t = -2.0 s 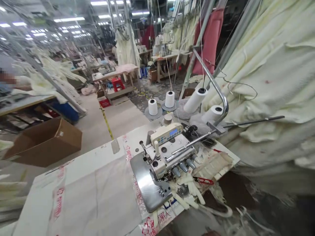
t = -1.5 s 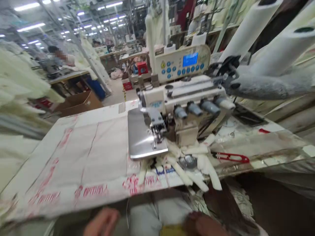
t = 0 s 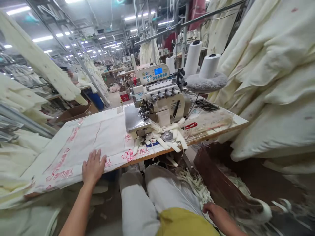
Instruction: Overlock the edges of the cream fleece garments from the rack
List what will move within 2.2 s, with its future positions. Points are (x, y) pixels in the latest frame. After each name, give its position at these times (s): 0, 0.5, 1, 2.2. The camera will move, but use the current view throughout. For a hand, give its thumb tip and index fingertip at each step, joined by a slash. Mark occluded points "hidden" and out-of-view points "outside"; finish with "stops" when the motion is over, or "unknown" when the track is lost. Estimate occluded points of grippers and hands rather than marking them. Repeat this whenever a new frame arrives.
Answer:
left hand: (104, 157)/(99, 151) (103, 157)/(99, 151) (103, 159)/(100, 152) (112, 158)/(113, 151)
right hand: (213, 215)/(205, 217) (204, 214)/(200, 219) (191, 190)/(186, 187) unknown

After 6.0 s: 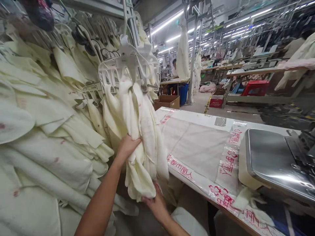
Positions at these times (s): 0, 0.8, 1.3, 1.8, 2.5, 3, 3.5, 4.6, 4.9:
cream fleece garment: (140, 151) (197, 154) (193, 139) (202, 149) (215, 147) (213, 152) (218, 153) (225, 161) (223, 161)
left hand: (139, 138)/(135, 134) (235, 117)/(227, 117) (282, 142)/(280, 126) outside outside outside/(314, 187) outside/(313, 188) outside outside

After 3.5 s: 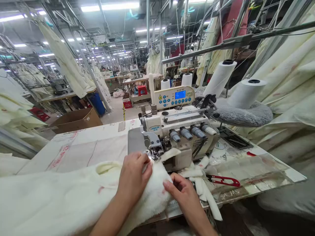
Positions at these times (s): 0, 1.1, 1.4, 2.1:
cream fleece garment: (79, 200) (71, 235) (70, 234) (74, 208)
left hand: (149, 162)/(148, 166) (162, 214)/(169, 209) (165, 217)/(170, 212) (143, 151)/(142, 149)
right hand: (164, 180)/(168, 191) (170, 205)/(171, 218) (175, 209)/(169, 208) (175, 183)/(168, 183)

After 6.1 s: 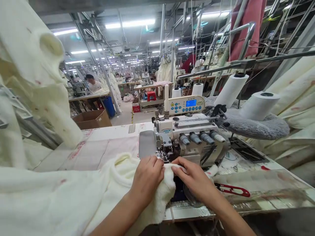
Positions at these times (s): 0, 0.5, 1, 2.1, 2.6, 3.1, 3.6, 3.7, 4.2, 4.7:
cream fleece garment: (84, 200) (108, 188) (101, 186) (101, 195) (100, 190) (106, 188) (101, 182) (101, 185) (102, 198) (102, 200)
left hand: (164, 169)/(163, 171) (159, 161)/(160, 168) (160, 160)/(160, 164) (162, 163)/(160, 163) (162, 163)/(160, 163) (160, 163)/(159, 164) (159, 158)/(159, 159) (159, 159)/(159, 159) (169, 191)/(173, 179) (172, 199)/(175, 194)
right hand: (174, 167)/(173, 171) (176, 159)/(174, 165) (181, 171)/(184, 165) (170, 186)/(172, 197) (167, 190)/(169, 197) (177, 188)/(168, 176) (177, 181)/(176, 172) (176, 183)/(174, 177) (172, 198)/(172, 201) (178, 203)/(179, 213)

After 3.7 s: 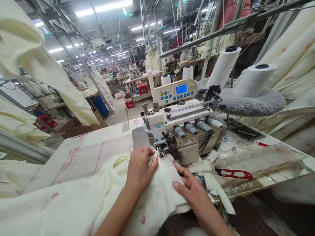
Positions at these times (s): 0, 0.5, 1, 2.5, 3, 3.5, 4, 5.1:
cream fleece garment: (89, 203) (90, 222) (90, 225) (88, 216) (85, 211) (80, 209) (83, 204) outside
left hand: (154, 157)/(154, 157) (168, 192)/(171, 178) (172, 201)/(175, 195) (146, 146)/(145, 144) (156, 158)/(153, 152) (149, 162)/(155, 158) (149, 156)/(154, 154) outside/(147, 210)
right hand: (174, 181)/(173, 173) (173, 198)/(174, 200) (179, 203)/(182, 213) (179, 174)/(173, 174) (171, 159)/(168, 161) (173, 163)/(169, 161) (174, 162)/(170, 159) (196, 192)/(190, 174)

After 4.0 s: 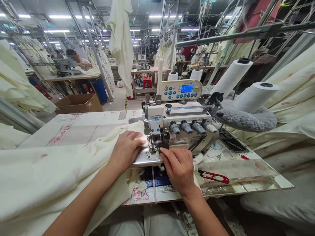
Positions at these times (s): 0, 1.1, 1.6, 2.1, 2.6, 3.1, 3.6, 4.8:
cream fleece garment: (69, 174) (8, 224) hidden hidden hidden hidden hidden hidden
cream fleece garment: hidden hidden hidden outside outside (40, 201) hidden (29, 216)
left hand: (141, 144)/(146, 144) (133, 223)/(129, 190) unknown
right hand: (164, 155)/(161, 151) (176, 185)/(174, 169) unknown

